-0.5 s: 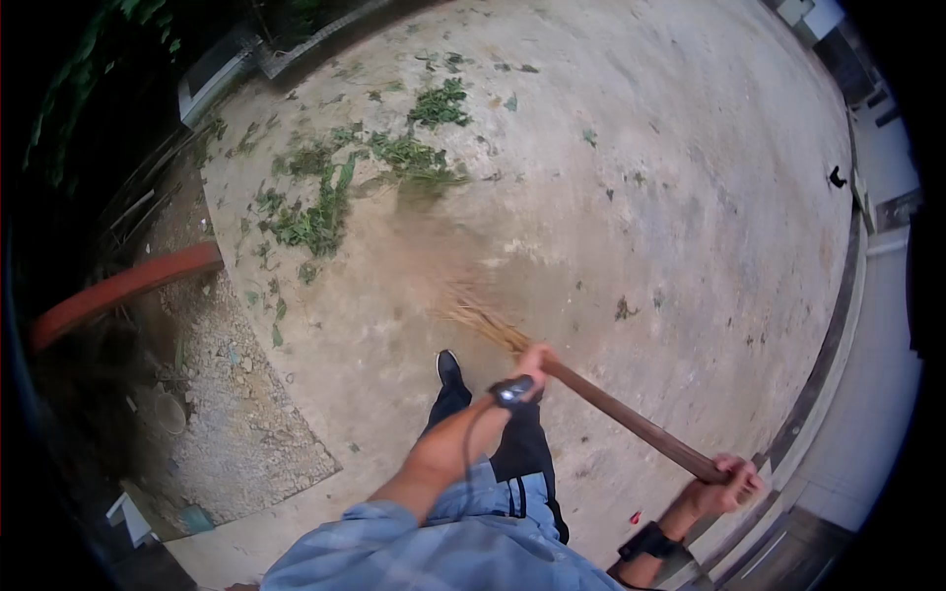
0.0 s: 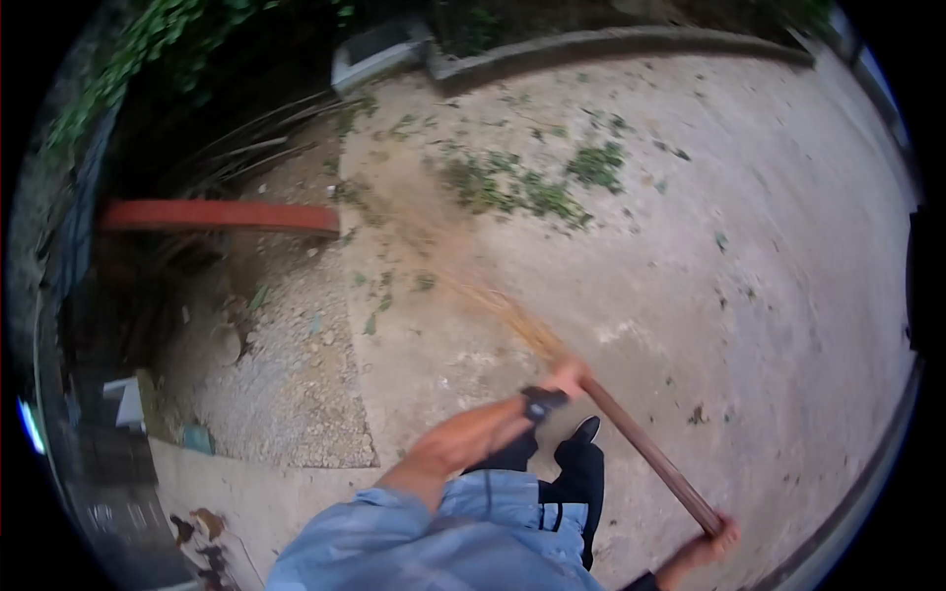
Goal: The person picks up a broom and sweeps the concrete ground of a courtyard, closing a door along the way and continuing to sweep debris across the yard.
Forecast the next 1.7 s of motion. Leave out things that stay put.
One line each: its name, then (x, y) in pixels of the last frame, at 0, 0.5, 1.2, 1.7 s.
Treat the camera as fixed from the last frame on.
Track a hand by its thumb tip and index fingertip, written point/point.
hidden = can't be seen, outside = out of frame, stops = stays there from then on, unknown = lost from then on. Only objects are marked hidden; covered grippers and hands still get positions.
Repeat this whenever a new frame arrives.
twig broom with wooden handle: (559, 358) (733, 296) (625, 204) (767, 164)
pile of green leaves and weeds: (514, 189) (475, 166) (519, 87) (526, 86)
left hand: (581, 388)/(586, 379) (742, 317)/(738, 320) (612, 230)/(619, 230) (772, 197)/(770, 198)
right hand: (729, 522)/(724, 519) (842, 491)/(826, 511) (812, 224)/(813, 229) unknown

